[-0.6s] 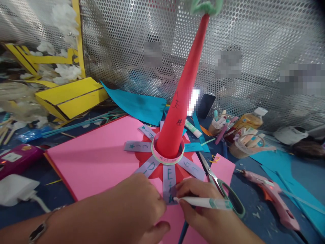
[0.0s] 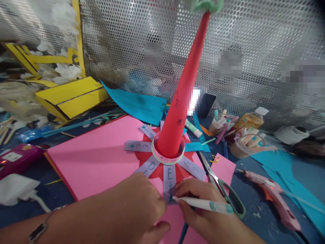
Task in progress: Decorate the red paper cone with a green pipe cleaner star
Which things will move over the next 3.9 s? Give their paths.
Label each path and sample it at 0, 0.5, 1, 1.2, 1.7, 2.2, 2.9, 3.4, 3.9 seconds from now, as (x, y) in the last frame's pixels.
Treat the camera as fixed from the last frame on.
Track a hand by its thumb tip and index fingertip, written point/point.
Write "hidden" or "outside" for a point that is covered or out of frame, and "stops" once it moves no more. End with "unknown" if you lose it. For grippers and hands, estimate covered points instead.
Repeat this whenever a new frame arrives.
white marker with teal end: (203, 204) (203, 203) (205, 205) (216, 194) (229, 180) (239, 183) (216, 188) (206, 193) (205, 198)
left hand: (165, 225)/(154, 220) (167, 223)/(155, 219) (163, 223)/(151, 220) (167, 194)/(160, 201) (161, 164)/(168, 158) (149, 153)/(158, 158) (157, 156)/(161, 146) (169, 208)/(166, 207) (164, 211)/(167, 207)
right hand: (182, 201)/(177, 203) (184, 202)/(176, 202) (182, 202)/(178, 202) (188, 185)/(184, 190) (206, 166)/(200, 170) (212, 165)/(205, 165) (192, 182)/(192, 187) (189, 190)/(186, 193) (189, 194)/(185, 197)

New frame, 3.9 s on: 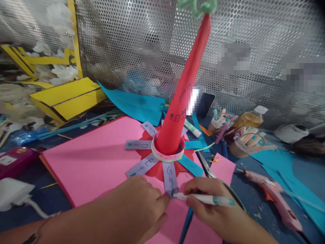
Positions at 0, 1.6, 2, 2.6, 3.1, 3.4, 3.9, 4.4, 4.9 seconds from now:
red paper cone hat with green star and paper tabs: (176, 116) (176, 116) (176, 116) (176, 116) (178, 116) (175, 116) (184, 111) (177, 121) (177, 120)
white marker with teal end: (205, 199) (204, 192) (205, 195) (228, 178) (213, 170) (213, 184) (239, 180) (205, 199) (207, 208)
right hand: (188, 195)/(184, 198) (188, 188)/(185, 196) (188, 193)/(186, 200) (212, 166)/(203, 161) (205, 166)/(198, 159) (199, 176)/(192, 169) (223, 166)/(210, 159) (179, 194)/(174, 196) (180, 195)/(179, 195)

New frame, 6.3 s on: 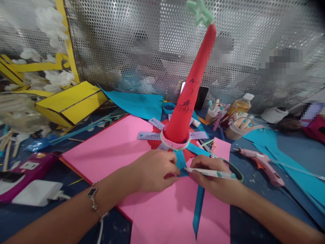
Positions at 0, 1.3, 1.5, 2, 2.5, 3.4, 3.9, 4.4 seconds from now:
red paper cone hat with green star and paper tabs: (184, 110) (184, 110) (184, 110) (184, 110) (184, 110) (184, 110) (187, 109) (187, 104)
white marker with teal end: (210, 173) (209, 174) (212, 171) (208, 172) (210, 170) (211, 171) (238, 149) (238, 148)
left hand: (176, 177)/(174, 180) (177, 177)/(162, 181) (176, 176)/(162, 181) (178, 177)/(166, 182) (176, 176)/(162, 181) (176, 177)/(163, 181) (173, 151)/(178, 145) (161, 136)/(164, 137)
right hand: (191, 171)/(192, 173) (192, 177)/(190, 179) (191, 173)/(191, 174) (190, 174)/(187, 176) (191, 173)/(190, 174) (192, 174)/(191, 174) (223, 138)/(216, 144) (220, 142)/(215, 143)

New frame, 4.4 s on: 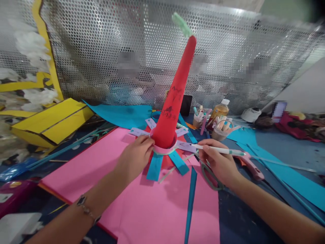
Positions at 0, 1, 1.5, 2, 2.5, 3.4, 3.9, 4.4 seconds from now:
red paper cone hat with green star and paper tabs: (170, 114) (164, 116) (164, 116) (164, 116) (164, 116) (164, 116) (164, 116) (164, 122)
white marker with teal end: (218, 150) (198, 169) (197, 171) (198, 167) (195, 170) (197, 169) (203, 161) (213, 148)
left hand: (150, 145)/(154, 146) (171, 189)/(172, 188) (171, 190)/(174, 188) (171, 189)/(173, 189) (171, 186)/(172, 188) (171, 187)/(171, 189) (166, 181)/(170, 187) (165, 177)/(156, 190)
right hand: (203, 146)/(199, 147) (184, 169)/(185, 171) (184, 172)/(185, 176) (185, 167)/(187, 172) (182, 172)/(182, 175) (183, 171)/(184, 174) (191, 159)/(191, 163) (203, 140)/(196, 139)

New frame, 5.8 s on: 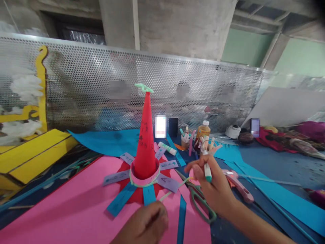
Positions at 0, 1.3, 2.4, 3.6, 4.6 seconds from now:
white marker with teal end: (207, 166) (193, 218) (190, 126) hidden hidden
white marker with pale purple end: hidden hidden hidden (182, 135) (211, 149)
left hand: (169, 215)/(162, 231) (175, 225)/(172, 237) (158, 238)/(161, 238) (160, 212)/(160, 196) outside
right hand: (194, 164)/(197, 170) (178, 220)/(163, 225) (188, 126)/(190, 124) (193, 128)/(193, 131) (202, 146)/(203, 159)

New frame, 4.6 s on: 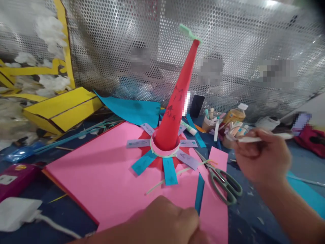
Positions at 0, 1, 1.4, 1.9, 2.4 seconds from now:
white marker with pale purple end: (263, 138) (205, 168) (198, 171) (193, 173) (194, 175)
left hand: (208, 235)/outside (166, 164)/(165, 174) (173, 211)/(178, 203) (175, 216)/(178, 202) (174, 215)/(177, 207)
right hand: (247, 133)/(245, 147) (194, 164)/(183, 162) (187, 171)/(183, 171) (182, 173)/(179, 174) (182, 176)/(180, 179)

